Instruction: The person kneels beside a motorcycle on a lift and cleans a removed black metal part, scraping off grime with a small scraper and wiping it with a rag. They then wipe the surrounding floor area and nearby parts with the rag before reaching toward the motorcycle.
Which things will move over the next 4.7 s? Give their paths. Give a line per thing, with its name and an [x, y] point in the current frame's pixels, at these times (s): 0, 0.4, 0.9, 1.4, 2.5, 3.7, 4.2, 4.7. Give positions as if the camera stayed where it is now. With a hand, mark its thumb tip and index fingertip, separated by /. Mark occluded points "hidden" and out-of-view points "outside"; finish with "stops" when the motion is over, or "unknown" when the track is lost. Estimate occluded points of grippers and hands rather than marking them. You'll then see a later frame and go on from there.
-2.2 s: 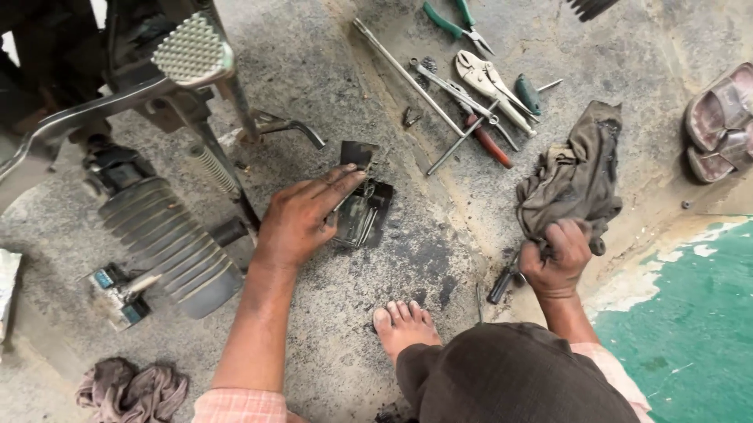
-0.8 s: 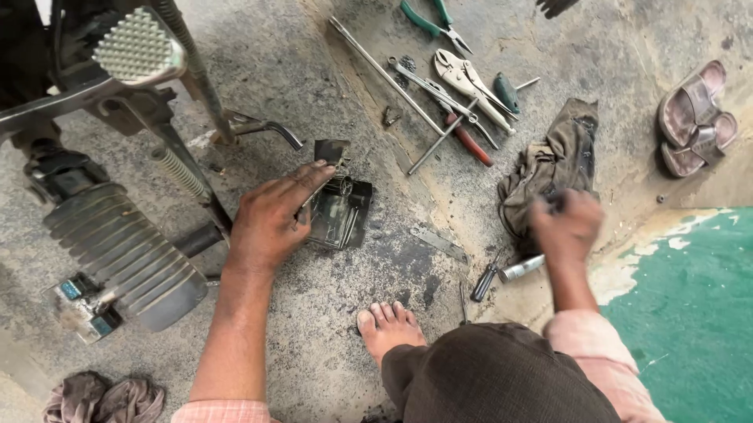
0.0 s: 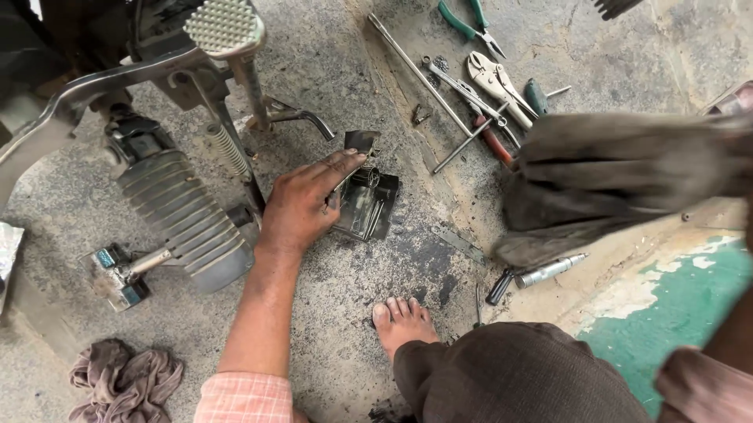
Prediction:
black metal sprocket cover: [365, 195] [368, 192] [370, 193] [365, 195] [367, 192] [362, 191] [386, 171] [369, 153]
dirty grey-brown rag: [612, 179] [622, 183] [544, 192] [476, 214] [460, 205] [446, 201] stops
left hand: [332, 197]/[360, 151] [337, 192]/[364, 149] [336, 190]/[360, 152] [333, 189]/[353, 150] [334, 187]/[353, 148] [332, 202]/[361, 158] [359, 210]/[395, 190] [343, 201]/[385, 166]
right hand: [708, 158]/[673, 168] [420, 303]/[427, 286] [548, 203]/[559, 184] [515, 203]/[525, 205] [525, 191]/[528, 174] [415, 232]/[405, 190] [392, 257]/[383, 214] [434, 217]/[433, 184]

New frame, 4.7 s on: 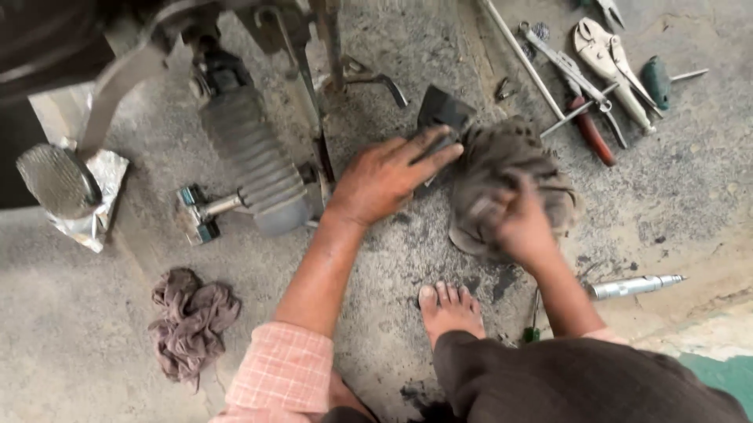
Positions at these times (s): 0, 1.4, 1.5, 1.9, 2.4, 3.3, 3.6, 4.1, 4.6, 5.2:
black metal sprocket cover: [442, 127] [450, 129] [450, 131] [444, 133] [451, 136] [457, 136] [459, 135] [440, 125] [428, 137] [429, 142]
dirty grey-brown rag: [512, 188] [521, 181] [518, 180] [532, 190] [514, 184] [517, 185] [521, 182] [514, 181] [506, 189] [525, 198]
left hand: [406, 173]/[457, 142] [429, 158]/[450, 112] [425, 163]/[452, 114] [417, 160]/[443, 116] [422, 166]/[452, 119] [430, 168]/[459, 119] [433, 157]/[460, 115] [415, 147]/[438, 101] [409, 152]/[422, 113] [403, 163]/[426, 116]
right hand: [496, 206]/[501, 172] [431, 192]/[445, 149] [437, 196]/[441, 152] [446, 188]/[462, 134] [431, 210]/[432, 166] [442, 212]/[435, 184] [432, 198]/[437, 167] [443, 169]/[452, 139] [426, 185]/[438, 138] [460, 191]/[453, 147]

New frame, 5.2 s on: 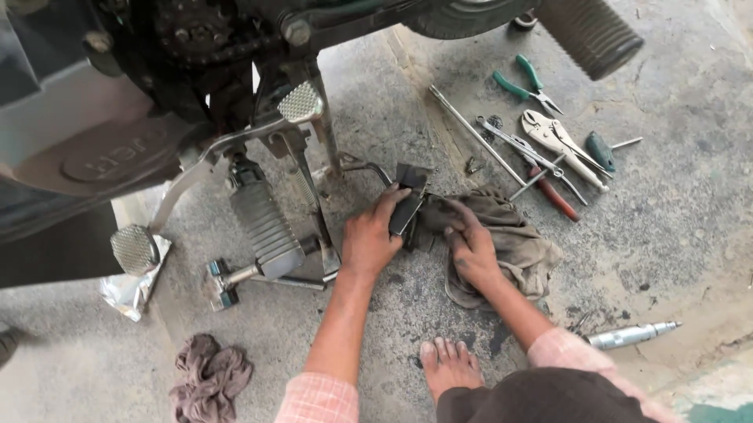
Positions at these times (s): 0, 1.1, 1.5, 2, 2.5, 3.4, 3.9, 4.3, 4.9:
black metal sprocket cover: [409, 206] [403, 198] [404, 202] [400, 193] [406, 197] [409, 214] [412, 195] [414, 191] [429, 195]
dirty grey-brown rag: [500, 244] [483, 241] [494, 243] [489, 239] [490, 236] [481, 254] [486, 249] [503, 250] [495, 236]
left hand: [391, 224]/[403, 186] [392, 216]/[398, 183] [390, 212]/[395, 182] [385, 212]/[394, 180] [390, 213]/[397, 186] [380, 224]/[387, 189] [370, 220]/[361, 197] [376, 223]/[363, 198] [406, 226]/[400, 192]
right hand: [445, 244]/[434, 209] [458, 216]/[455, 192] [429, 255]/[418, 219] [424, 237]/[425, 219] [426, 248]/[415, 228] [503, 206]/[496, 184] [543, 227]/[521, 199] [538, 244]/[535, 232] [442, 255]/[453, 211]

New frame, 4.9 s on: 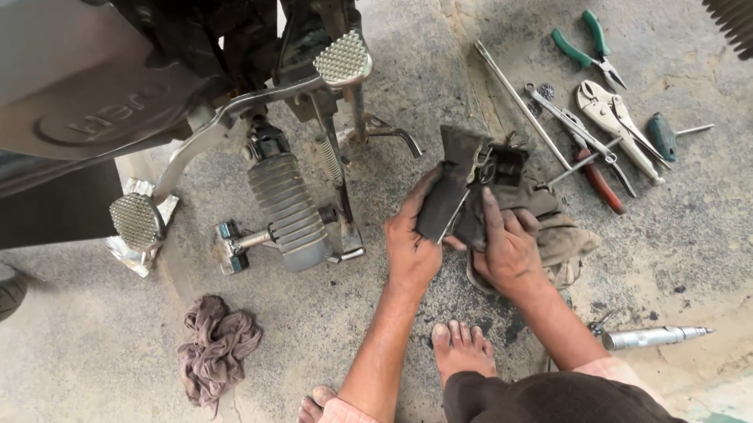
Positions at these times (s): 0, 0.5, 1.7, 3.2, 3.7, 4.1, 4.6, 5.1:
black metal sprocket cover: [471, 179] [449, 200] [415, 191] [444, 207] [428, 202] [435, 208] [426, 194] [428, 198]
dirty grey-brown rag: [535, 229] [531, 225] [514, 210] [539, 218] [510, 229] [519, 252] [493, 235] [491, 254]
left hand: [439, 211]/[437, 171] [414, 219]/[409, 187] [399, 215]/[399, 187] [404, 210]/[399, 195] [405, 210]/[401, 191] [408, 218]/[409, 190] [407, 214]/[403, 187] [410, 215]/[406, 193]
right hand: [469, 242]/[492, 196] [473, 254]/[469, 227] [456, 241]/[437, 205] [572, 207]/[556, 181] [466, 227]/[459, 195] [463, 202]/[470, 198] [443, 197]/[451, 209] [467, 209]/[474, 206]

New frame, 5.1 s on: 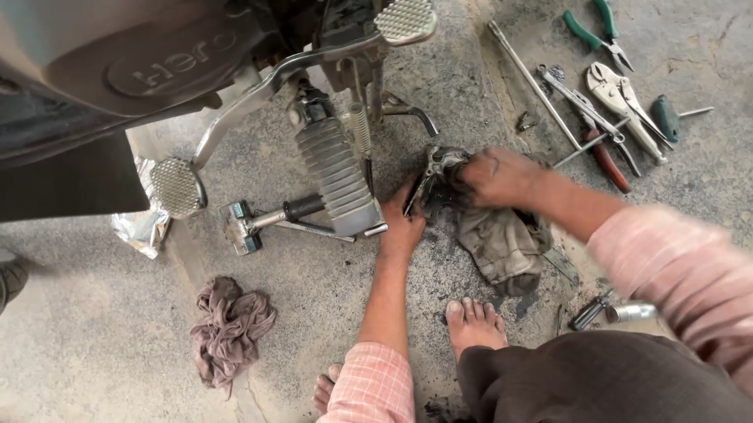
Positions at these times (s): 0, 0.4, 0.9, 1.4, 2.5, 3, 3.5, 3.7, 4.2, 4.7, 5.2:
black metal sprocket cover: [437, 179] [437, 183] [436, 177] [446, 165] [457, 185] [480, 190] [480, 181] [480, 176] [473, 164] [466, 145] [437, 154]
dirty grey-brown rag: [500, 233] [507, 236] [500, 233] [498, 232] [523, 223] [539, 230] [540, 222] [521, 234] [517, 238] [511, 215] [488, 223]
left hand: [418, 197]/[414, 174] [418, 203]/[419, 170] [417, 198]/[415, 169] [454, 199]/[414, 155] [483, 194]/[462, 156] [490, 183]/[483, 182] unknown
right hand: [475, 189]/[483, 186] [479, 184]/[486, 178] [466, 188]/[473, 178] [478, 173]/[489, 177] [517, 217]/[514, 208] [463, 315]/[468, 298] [550, 228]/[559, 220] [533, 177]/[540, 169] [511, 188]/[505, 180] [534, 177]/[525, 169] [472, 186]/[473, 162]

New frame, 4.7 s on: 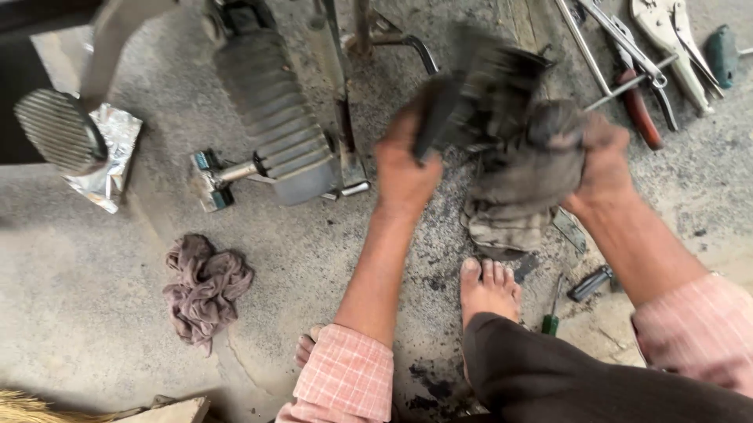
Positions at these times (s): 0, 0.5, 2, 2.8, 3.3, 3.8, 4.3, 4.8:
black metal sprocket cover: [482, 94] [446, 106] [439, 99] [461, 129] [451, 128] [439, 138] stops
dirty grey-brown rag: [526, 179] [498, 187] [539, 192] [530, 192] [587, 145] [577, 143] [635, 132] [598, 191]
left hand: [433, 129]/[437, 85] [416, 137]/[418, 102] [393, 119]/[387, 86] [423, 132]/[406, 110] [422, 136]/[358, 124] [446, 262]/[474, 243] [319, 338]/[357, 336] [315, 314]/[341, 298]
right hand: [559, 134]/[550, 123] [483, 142]/[486, 112] [657, 190]/[658, 191] [542, 181]/[571, 116] outside [621, 161]/[623, 176] [723, 146]/[713, 138] [555, 172]/[551, 162]

